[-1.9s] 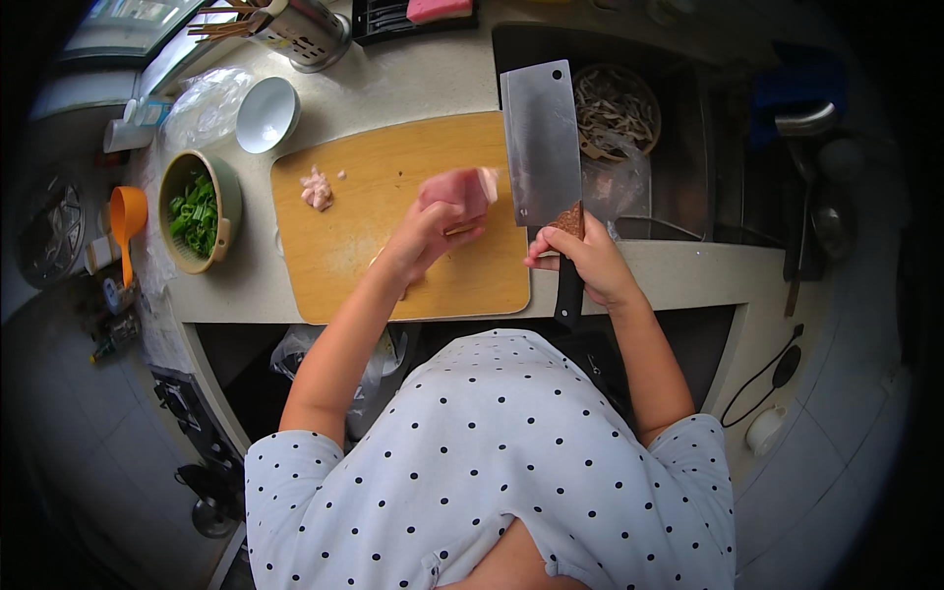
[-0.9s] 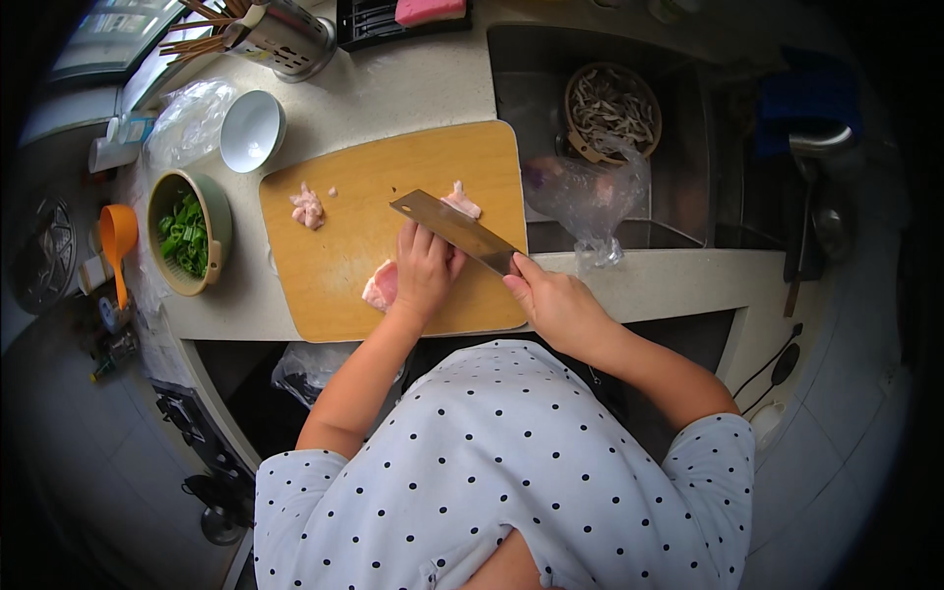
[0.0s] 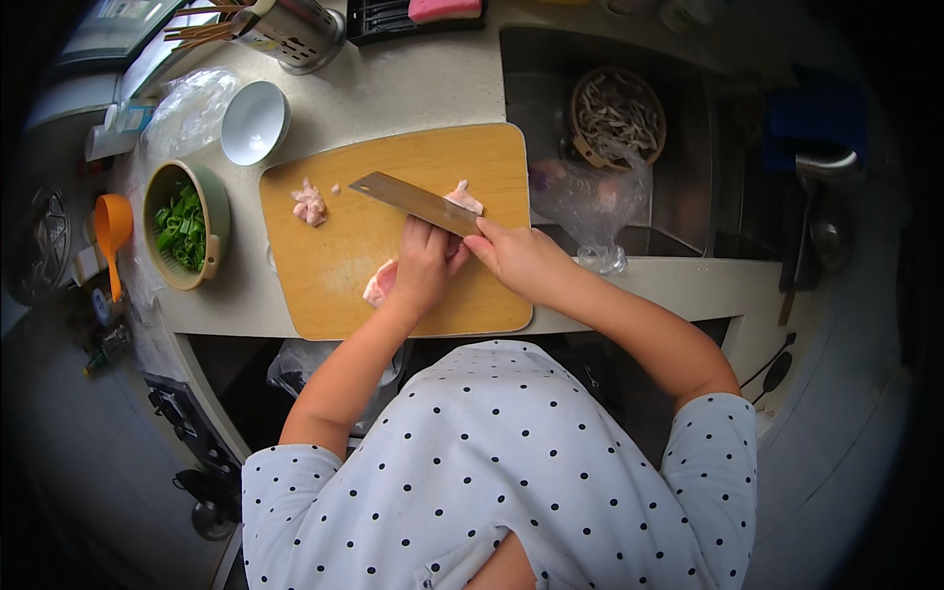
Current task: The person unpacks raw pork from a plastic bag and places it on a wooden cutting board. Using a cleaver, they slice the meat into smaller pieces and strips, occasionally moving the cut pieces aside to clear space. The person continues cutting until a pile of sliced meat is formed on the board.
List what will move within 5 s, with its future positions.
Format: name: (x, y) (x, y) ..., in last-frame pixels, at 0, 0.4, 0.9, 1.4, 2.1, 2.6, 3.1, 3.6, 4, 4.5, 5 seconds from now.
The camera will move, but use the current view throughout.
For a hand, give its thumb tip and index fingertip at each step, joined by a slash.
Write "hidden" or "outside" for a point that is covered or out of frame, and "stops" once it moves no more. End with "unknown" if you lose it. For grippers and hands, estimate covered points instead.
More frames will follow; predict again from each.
steel cleaver with black handle: (428, 208) (419, 196) (428, 199) (452, 209) (391, 185) (465, 219) (415, 197) (433, 201) (498, 175) (531, 178) (531, 182)
strip of pork fat: (463, 198) (463, 198) (463, 198) (463, 198) (463, 198) (463, 198) (463, 198) (463, 198) (459, 187) (459, 170) (448, 162)
left hand: (461, 242)/(457, 209) (461, 237)/(455, 216) (453, 230)/(446, 214) (459, 230)/(456, 216) (461, 234)/(459, 220) (458, 237)/(448, 209) (456, 233)/(449, 210) (468, 252)/(460, 232) (446, 201)/(455, 174) (460, 161)/(465, 159) (450, 148)/(464, 154)
right hand: (475, 247)/(494, 244) (474, 233)/(478, 229) (480, 237)/(489, 241) (490, 235)/(496, 239) (443, 207)/(452, 212) (508, 256)/(519, 260) (461, 233)/(474, 228) (469, 231)/(485, 236) (548, 198)/(531, 240) (576, 204)/(560, 250) (575, 213)/(562, 258)

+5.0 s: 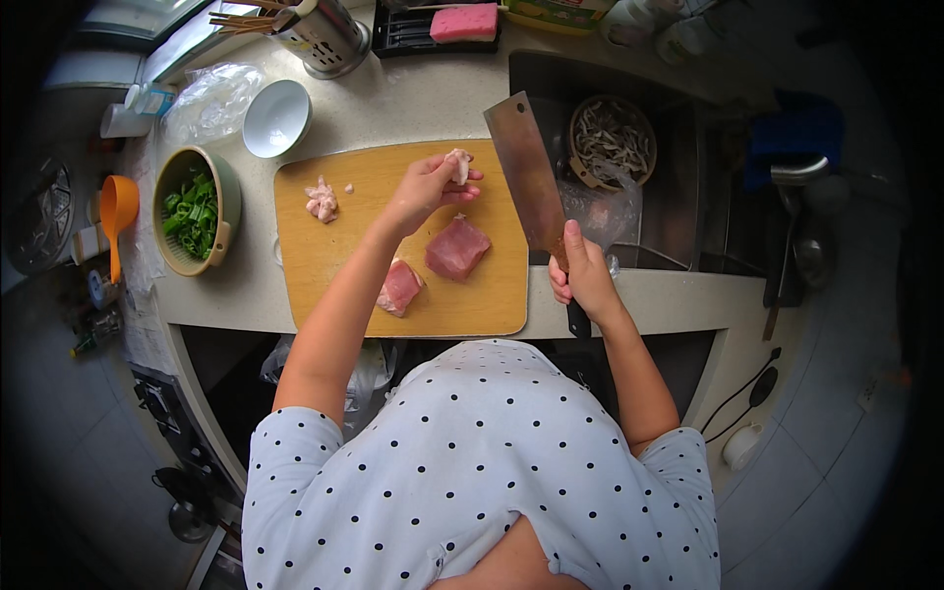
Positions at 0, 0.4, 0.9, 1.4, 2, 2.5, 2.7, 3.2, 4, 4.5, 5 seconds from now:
steel cleaver with black handle: (533, 192) (531, 197) (484, 192) (478, 205) (472, 203) (446, 166) (451, 182) (517, 183) (582, 193) (572, 204) (572, 219)
strip of pork fat: (460, 167) (464, 189) (468, 183) (466, 179) (454, 171) (461, 176) (465, 180) (435, 174) (369, 185) hidden hidden
left hand: (460, 158)/(471, 166) (448, 200)/(456, 189) (461, 207)/(467, 195) (457, 206)/(466, 194) (447, 194)/(456, 177) (453, 198)/(459, 185) (443, 191)/(446, 180) (425, 188)/(423, 171) (375, 179)/(368, 175) (350, 195)/(341, 189) (470, 249)/(447, 208)
right hand: (571, 221)/(558, 262) (563, 231)/(550, 265) (517, 235)/(515, 236) (506, 247)/(509, 250) (494, 235)/(496, 243) (477, 210)/(481, 218) (480, 218)/(490, 224) (554, 210)/(541, 256) (618, 222)/(597, 278) (611, 229)/(594, 286) (576, 265)/(580, 281)

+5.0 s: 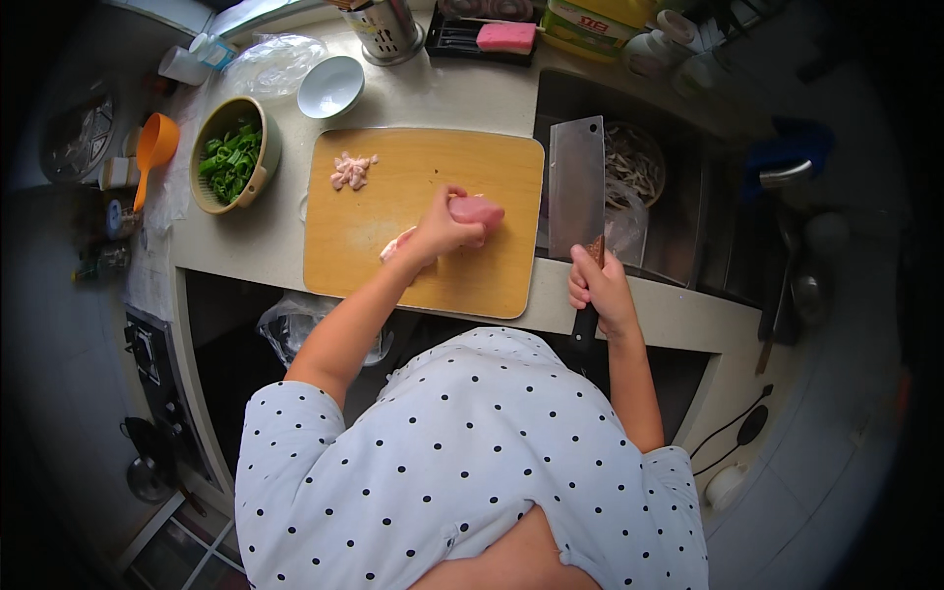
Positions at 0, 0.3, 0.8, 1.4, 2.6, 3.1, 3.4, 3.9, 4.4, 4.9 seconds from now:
steel cleaver with black handle: (578, 206) (578, 207) (558, 205) (529, 230) (490, 245) (493, 263) (475, 242) (499, 258) (489, 244) (479, 230)
lean pork chunk: (475, 215) (483, 195) (471, 241) (474, 221) (475, 230) (476, 232) (476, 230) (477, 232) stops
left hand: (482, 231)/(466, 193) (476, 209)/(483, 186) (470, 257)/(473, 216) (476, 227)/(472, 193) (478, 245)/(463, 225) (474, 232)/(459, 226) (476, 232)/(458, 225) (475, 231)/(461, 230) stops
right hand: (578, 248)/(581, 265) (567, 253)/(567, 255) (556, 258)/(556, 257) (538, 279)/(535, 271) (527, 301)/(534, 289) (520, 314)/(537, 311) (501, 287)/(518, 284) (521, 297)/(536, 305) (514, 280)/(526, 281) (508, 272)/(520, 267)

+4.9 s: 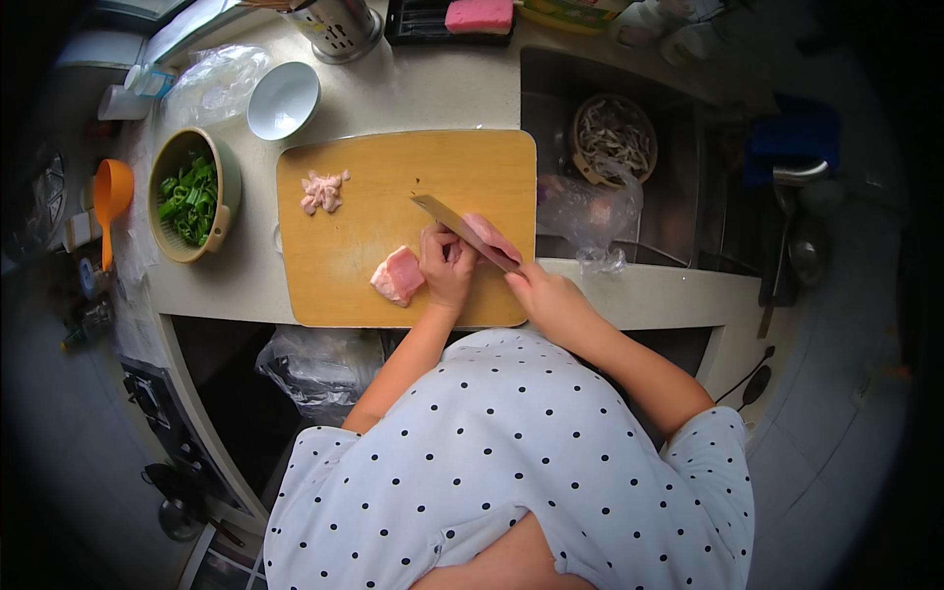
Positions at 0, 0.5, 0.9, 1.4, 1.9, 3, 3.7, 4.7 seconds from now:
steel cleaver with black handle: (475, 239) (476, 237) (501, 182) (521, 194) (490, 280) (484, 267) (419, 222) (481, 214)
lean pork chunk: (478, 245) (482, 243) (472, 244) (472, 245) (469, 252) (462, 247) (454, 256) (469, 242)
thin pork slice: hidden hidden (481, 196) (481, 173) stops
thin pork slice: hidden hidden hidden hidden hidden hidden (454, 218) (488, 202)
right hand: (512, 283)/(522, 272) (505, 271)/(517, 265) (543, 199)/(524, 234) (560, 216)/(557, 267) (529, 331)/(537, 317) (515, 304)/(536, 299) (460, 253)/(480, 249) (518, 252)/(517, 244)

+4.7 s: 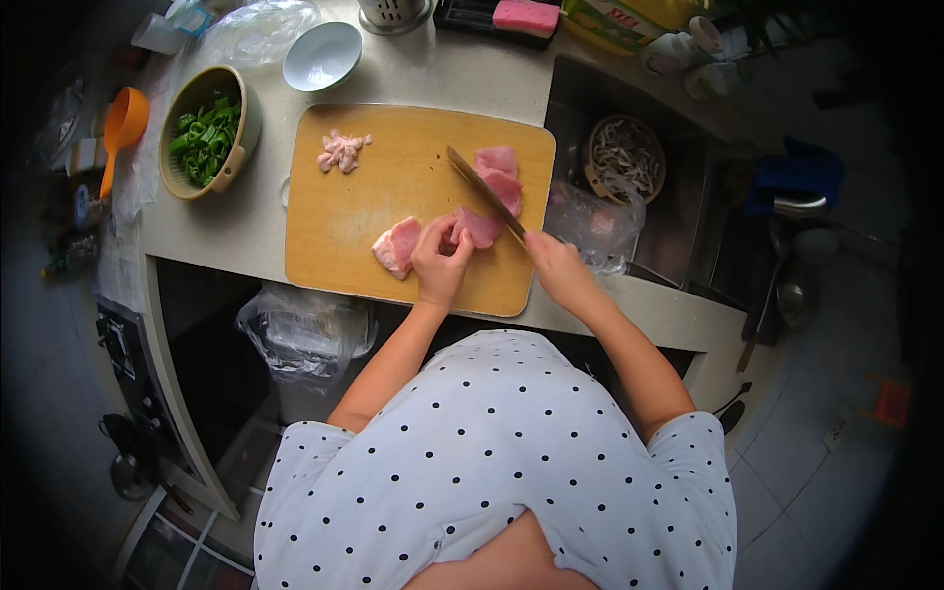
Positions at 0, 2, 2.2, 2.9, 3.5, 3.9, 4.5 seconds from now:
steel cleaver with black handle: (493, 201) (519, 236) (499, 251) (462, 208) (464, 204) (494, 228) (477, 157)
right hand: (524, 242)/(522, 236) (546, 292)/(541, 282) (535, 305)/(536, 290) (497, 257)/(512, 261) (502, 246)/(515, 251) (530, 264)/(537, 265) (516, 181)/(506, 216)

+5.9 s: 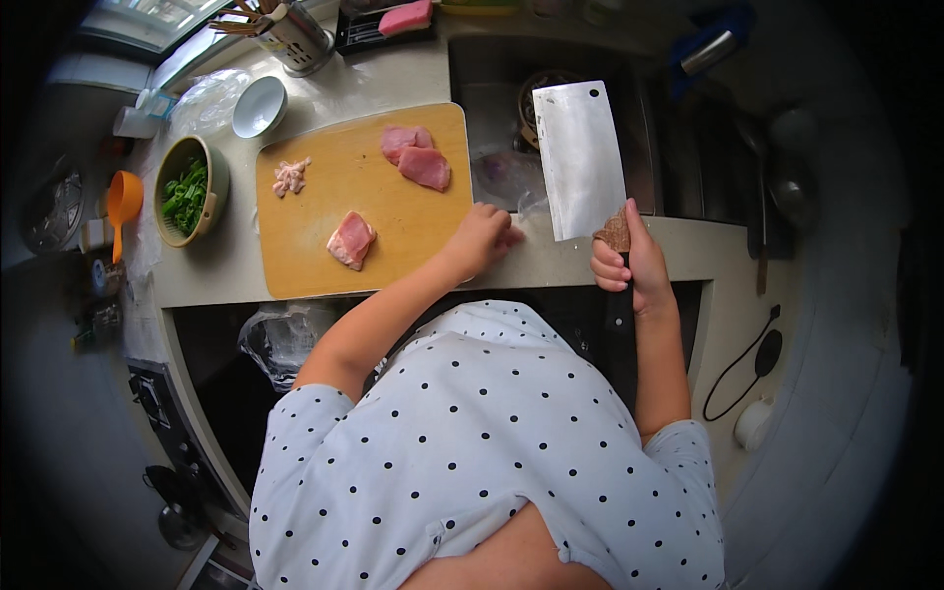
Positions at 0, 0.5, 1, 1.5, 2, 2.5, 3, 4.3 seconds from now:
steel cleaver with black handle: (586, 177) (558, 180) (545, 174) (457, 231) (446, 202) (441, 214) (446, 214) (451, 213)
lean pork chunk: (510, 236) (436, 181) stops
pork piece with white fat edge: (351, 240) (351, 240) (351, 240) (356, 231) (355, 224) (365, 222) (385, 223) (376, 225)
thin pork slice: (425, 168) (432, 163) (408, 150) stops
left hand: (507, 243)/(505, 230) (429, 175)/(435, 148) (405, 142)/(400, 123) (372, 243)/(352, 218) (352, 239)/(339, 211) (366, 242)/(360, 218) (409, 253)/(402, 210) (386, 250)/(376, 213)
right hand: (629, 197)/(629, 258) (605, 194)/(610, 255) (590, 193)/(571, 232) (505, 265)/(515, 265) (485, 241)/(486, 234) (484, 259)/(482, 239) stops

